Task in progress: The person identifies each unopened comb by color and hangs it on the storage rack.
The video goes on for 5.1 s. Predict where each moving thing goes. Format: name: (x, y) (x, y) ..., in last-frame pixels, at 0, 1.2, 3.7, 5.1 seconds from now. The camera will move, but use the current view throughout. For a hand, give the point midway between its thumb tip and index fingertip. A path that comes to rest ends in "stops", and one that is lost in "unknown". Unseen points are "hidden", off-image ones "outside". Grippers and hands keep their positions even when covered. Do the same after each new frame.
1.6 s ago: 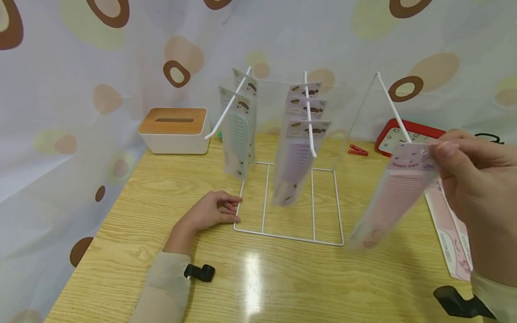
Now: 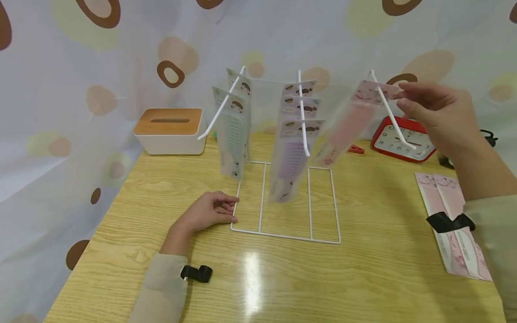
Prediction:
pink comb in clear packaging: (439, 219) (441, 224) (393, 198) (366, 153)
right hand: (399, 100) (418, 179) (429, 144) (390, 104)

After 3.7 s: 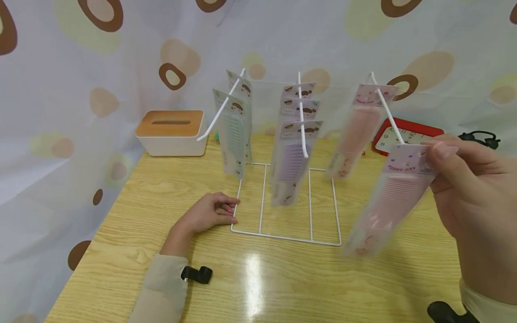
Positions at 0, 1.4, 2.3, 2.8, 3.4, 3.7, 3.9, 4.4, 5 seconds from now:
pink comb in clear packaging: (392, 199) (366, 154) (358, 141) (360, 144) stops
pink comb in clear packaging: (462, 226) (462, 226) (462, 226) (462, 226) (462, 226) (468, 232) (465, 227) (457, 238) (444, 246)
right hand: (428, 146) (389, 106) (396, 109) (418, 142) (435, 177) (437, 182) (435, 186) (437, 186) (450, 173)

